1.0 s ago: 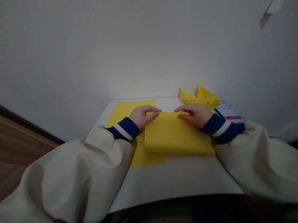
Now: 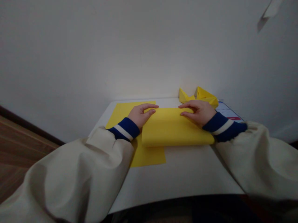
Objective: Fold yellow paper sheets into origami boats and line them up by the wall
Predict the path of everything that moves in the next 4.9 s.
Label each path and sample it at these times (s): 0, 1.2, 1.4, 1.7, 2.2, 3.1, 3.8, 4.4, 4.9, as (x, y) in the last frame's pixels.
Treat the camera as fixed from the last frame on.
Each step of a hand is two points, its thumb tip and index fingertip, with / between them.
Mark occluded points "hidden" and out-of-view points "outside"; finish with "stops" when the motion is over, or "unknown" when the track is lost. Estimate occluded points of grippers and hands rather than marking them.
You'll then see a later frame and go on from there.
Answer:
yellow paper sheet: (175, 127) (172, 125) (172, 122) (170, 128) (172, 125) (171, 127) (170, 126) (168, 123) (168, 125)
left hand: (155, 110)/(158, 107) (151, 111)/(152, 109) (151, 112)/(153, 111) (151, 115)/(153, 115) (151, 112)/(155, 113) (161, 134)/(155, 118) (162, 134)/(160, 117) (171, 132)/(161, 116) (168, 142)/(160, 116)
right hand: (181, 112)/(179, 108) (187, 108)/(187, 110) unknown

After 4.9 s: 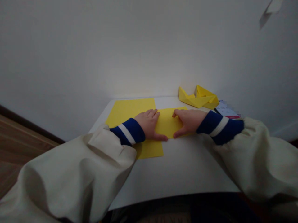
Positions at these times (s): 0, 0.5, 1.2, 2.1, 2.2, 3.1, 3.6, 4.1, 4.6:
yellow paper sheet: (168, 123) (168, 124) (167, 116) (167, 111) stops
left hand: (168, 140)/(159, 114) (155, 144)/(156, 115) (162, 125)/(163, 114) (164, 124)/(163, 120) (163, 121)/(162, 119) (160, 119)/(155, 121) (158, 118)/(151, 121) stops
right hand: (174, 137)/(174, 117) (183, 137)/(179, 117) (172, 127)/(171, 116) (176, 120)/(174, 119) (175, 118)/(174, 118) (179, 114)/(180, 114) (182, 114)/(182, 114) (181, 115)/(182, 114) (184, 112)/(183, 110)

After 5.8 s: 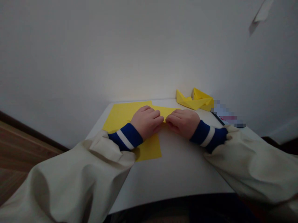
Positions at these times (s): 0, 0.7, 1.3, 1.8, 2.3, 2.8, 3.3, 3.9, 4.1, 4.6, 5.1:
yellow paper sheet: (165, 114) (164, 113) (164, 115) (163, 116) (163, 117) (166, 117) (164, 117) (163, 119) (164, 122) (162, 123) (159, 127)
left hand: (160, 124)/(158, 123) (159, 124)/(157, 123) (152, 121)/(152, 121) (145, 123)/(144, 123) (142, 124)/(141, 126) (160, 125)/(157, 125) (153, 124)/(153, 122) (154, 125)/(157, 124) (153, 127)/(156, 122) (147, 119)/(147, 114) (152, 121)/(142, 106)
right hand: (168, 122)/(168, 123) (169, 122)/(169, 123) (173, 124)/(173, 124) (176, 125)/(176, 127) (178, 126)/(178, 127) (173, 125)/(174, 126) (175, 127)/(173, 127) (181, 130)/(170, 123) (181, 127)/(172, 125) (175, 135)/(169, 134) (172, 141)/(164, 139)

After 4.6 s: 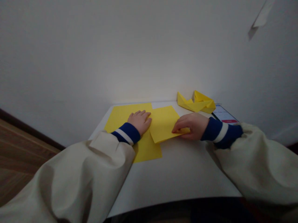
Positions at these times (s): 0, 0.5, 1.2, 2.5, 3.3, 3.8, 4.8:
yellow paper sheet: (165, 123) (163, 127) (167, 122) (173, 120) (173, 122) (175, 118) (178, 114)
left hand: (150, 119)/(150, 114) (155, 121)/(145, 105) (154, 114)/(151, 101) unknown
right hand: (180, 135)/(174, 134) (176, 141)/(168, 140) (175, 124)/(176, 125) (181, 112)/(182, 110) (181, 113)/(178, 110) (182, 110)/(179, 108) (186, 104)/(185, 103)

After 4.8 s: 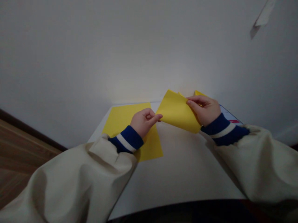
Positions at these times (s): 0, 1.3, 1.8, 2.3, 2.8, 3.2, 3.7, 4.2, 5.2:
yellow paper sheet: (179, 112) (173, 123) (172, 124) (168, 119) (167, 119) (171, 127) stops
left hand: (162, 115)/(154, 120) (161, 110)/(159, 104) (158, 109)/(160, 106) (152, 105)/(151, 103) (151, 107)/(150, 106) (151, 119)/(152, 120) (150, 120)/(153, 120) (150, 119)/(153, 120) (159, 127)/(156, 125)
right hand: (187, 102)/(186, 100) (179, 111)/(174, 108) (179, 111)/(174, 109) (179, 111)/(176, 107) (181, 109)/(180, 107) (181, 116)/(178, 116) (180, 117)/(177, 118) (179, 117)/(176, 118) (178, 120)/(177, 118)

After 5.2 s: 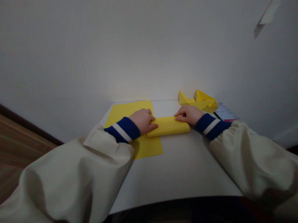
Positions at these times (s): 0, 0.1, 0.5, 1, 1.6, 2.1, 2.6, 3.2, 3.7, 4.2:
left hand: (157, 125)/(154, 122) (159, 127)/(154, 123) (162, 129)/(152, 123) (164, 127)/(153, 120) (169, 128)/(154, 120) (170, 130)/(154, 120) (166, 135)/(154, 118) (153, 139)/(153, 118) (150, 140)/(153, 119) (162, 133)/(161, 120)
right hand: (176, 118)/(175, 116) (176, 119)/(174, 117) (172, 124)/(174, 117) (169, 125)/(165, 122) (167, 131)/(167, 123) (168, 132)/(168, 123) (170, 134)/(167, 122) (178, 136)/(171, 121) (184, 137)/(176, 122) (173, 131)/(168, 128)

